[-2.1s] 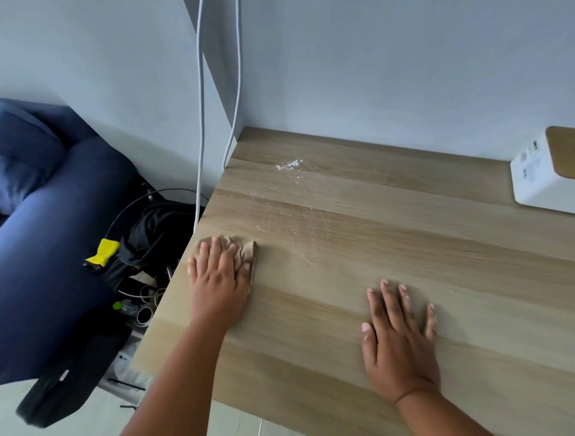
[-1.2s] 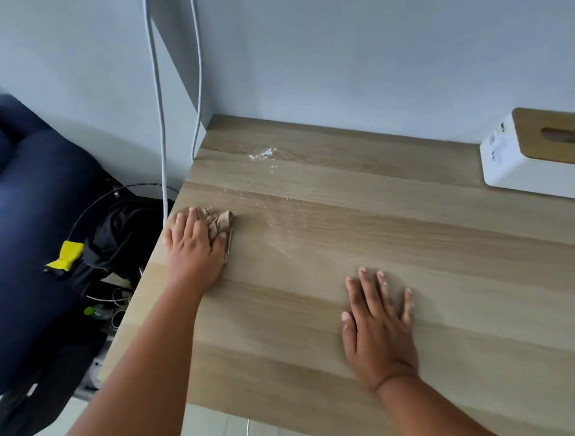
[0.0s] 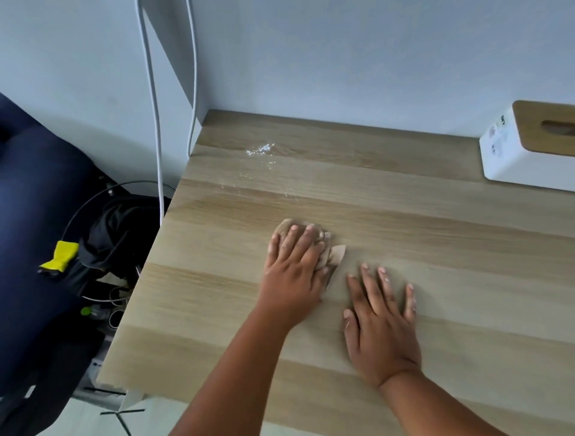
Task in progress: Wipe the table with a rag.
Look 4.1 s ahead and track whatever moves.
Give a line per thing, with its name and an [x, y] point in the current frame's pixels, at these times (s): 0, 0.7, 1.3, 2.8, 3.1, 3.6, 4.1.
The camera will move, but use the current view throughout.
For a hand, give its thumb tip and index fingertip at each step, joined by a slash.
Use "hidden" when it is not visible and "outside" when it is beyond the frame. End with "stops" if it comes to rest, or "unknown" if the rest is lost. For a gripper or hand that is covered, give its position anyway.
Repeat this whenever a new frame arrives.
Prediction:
beige rag: [305, 250] [306, 211] [311, 245] [310, 238] [314, 230] [295, 189] [336, 207]
left hand: [324, 268]/[319, 247] [327, 221]/[315, 197] [242, 255]/[224, 231] [227, 270]/[196, 243] stops
right hand: [351, 313]/[355, 280] [350, 314]/[354, 278] [352, 315]/[354, 281] [278, 260]/[290, 227] [292, 229]/[296, 220] [263, 207]/[275, 178] [311, 217]/[318, 193]

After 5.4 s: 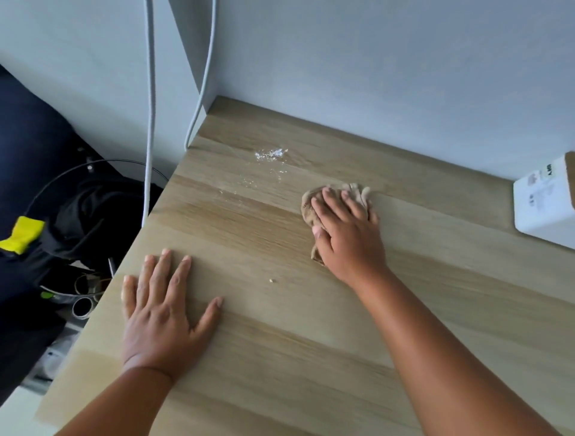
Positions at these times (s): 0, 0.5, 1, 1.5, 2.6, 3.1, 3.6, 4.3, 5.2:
beige rag: [336, 216] [320, 175] [302, 203] [263, 220] [294, 163] [304, 164] [324, 184] [326, 185] [276, 182]
right hand: [320, 228]/[319, 204] [298, 186]/[302, 163] [274, 210]/[286, 186] [252, 239]/[245, 212] [276, 168]/[275, 146] [283, 165]/[285, 145] [309, 188]/[307, 166] [304, 189]/[307, 169] [253, 188]/[259, 167]

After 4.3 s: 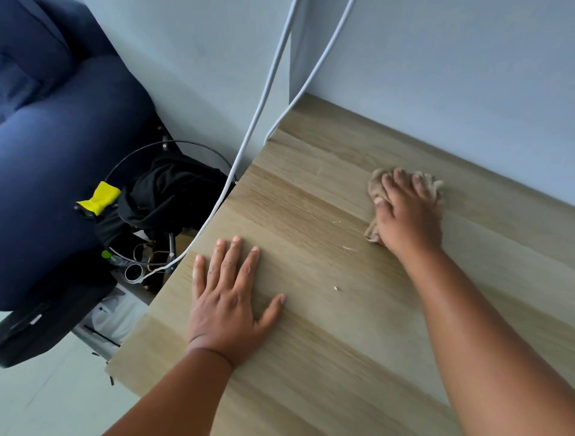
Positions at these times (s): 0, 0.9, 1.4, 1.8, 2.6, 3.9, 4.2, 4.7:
beige rag: [404, 199] [352, 187] [421, 195] [308, 203] [311, 159] [422, 175] [377, 220] [483, 267]
right hand: [380, 199]/[384, 178] [328, 190]/[335, 170] [395, 197]/[404, 179] [293, 222]/[289, 196] [295, 166]/[291, 145] [394, 171]/[405, 159] [364, 240]/[356, 211] [455, 273]/[459, 245]

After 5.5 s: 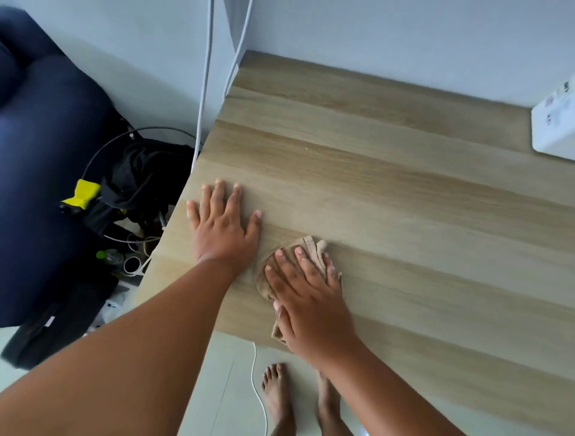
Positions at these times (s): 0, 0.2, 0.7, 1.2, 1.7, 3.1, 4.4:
beige rag: [295, 277] [288, 317] [394, 200] [305, 217] [405, 313] [509, 314] outside
left hand: [256, 209]/[234, 185] [256, 210]/[234, 184] [256, 210]/[233, 184] [250, 211]/[233, 185] [251, 213]/[233, 186] [494, 342]/[479, 296] outside/[552, 292]
right hand: [281, 304]/[271, 266] [274, 356]/[260, 315] [372, 199]/[378, 179] [293, 230]/[282, 204] [399, 332]/[393, 289] [566, 334]/[564, 302] outside

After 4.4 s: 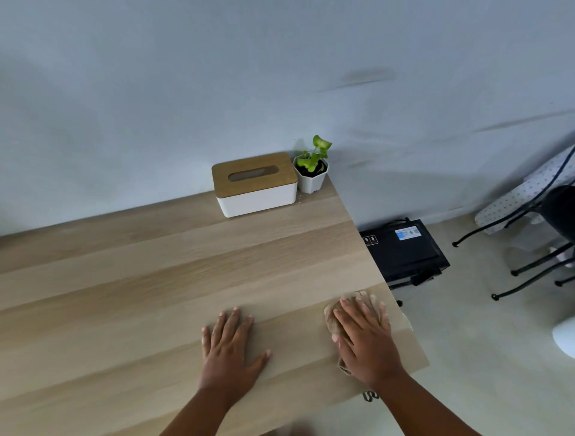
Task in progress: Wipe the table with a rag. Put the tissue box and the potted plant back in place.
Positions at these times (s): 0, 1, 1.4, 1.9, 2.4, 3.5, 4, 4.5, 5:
white tissue box with wooden lid: [255, 183] [255, 183] [255, 183] [254, 187] [234, 196] [126, 223] [122, 214] [121, 209] [117, 211]
left hand: [268, 351]/[250, 316] [234, 225]/[216, 221] [232, 185]/[213, 181] [235, 190]/[217, 181] [210, 203]/[189, 191] [86, 238]/[66, 227] [84, 227]/[65, 217] [83, 219]/[66, 211] [63, 230]/[39, 218]
right hand: [339, 336]/[337, 312] [283, 223]/[299, 204] [279, 186]/[294, 173] [278, 180]/[289, 169] [259, 193]/[273, 183] [136, 224]/[164, 212] [135, 216]/[149, 204] [135, 211]/[161, 200] [154, 225]/[180, 206]

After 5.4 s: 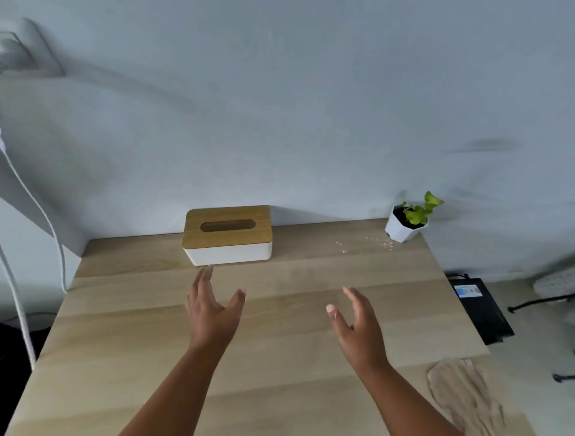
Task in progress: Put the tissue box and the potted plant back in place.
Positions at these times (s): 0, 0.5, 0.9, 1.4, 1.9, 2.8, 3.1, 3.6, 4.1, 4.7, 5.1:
beige rag: [465, 399] [465, 399] [457, 394] [410, 315] [381, 257] [367, 251] [338, 264] [348, 244] [363, 283] [322, 288] [372, 263]
left hand: [240, 292]/[210, 268] [325, 365]/[300, 330] [329, 347]/[298, 321] [318, 332]/[289, 307] [314, 332]/[285, 307] [316, 330]/[285, 305] [316, 329]/[285, 305] [316, 330]/[285, 306] stops
right hand: [331, 308]/[343, 289] [451, 398]/[451, 373] [456, 413]/[450, 382] [399, 324]/[402, 300] [368, 263]/[377, 246] [358, 258]/[362, 240] [334, 274]/[331, 257] [339, 250]/[341, 236] [360, 292]/[355, 275] [320, 302]/[312, 285] [363, 269]/[368, 252]

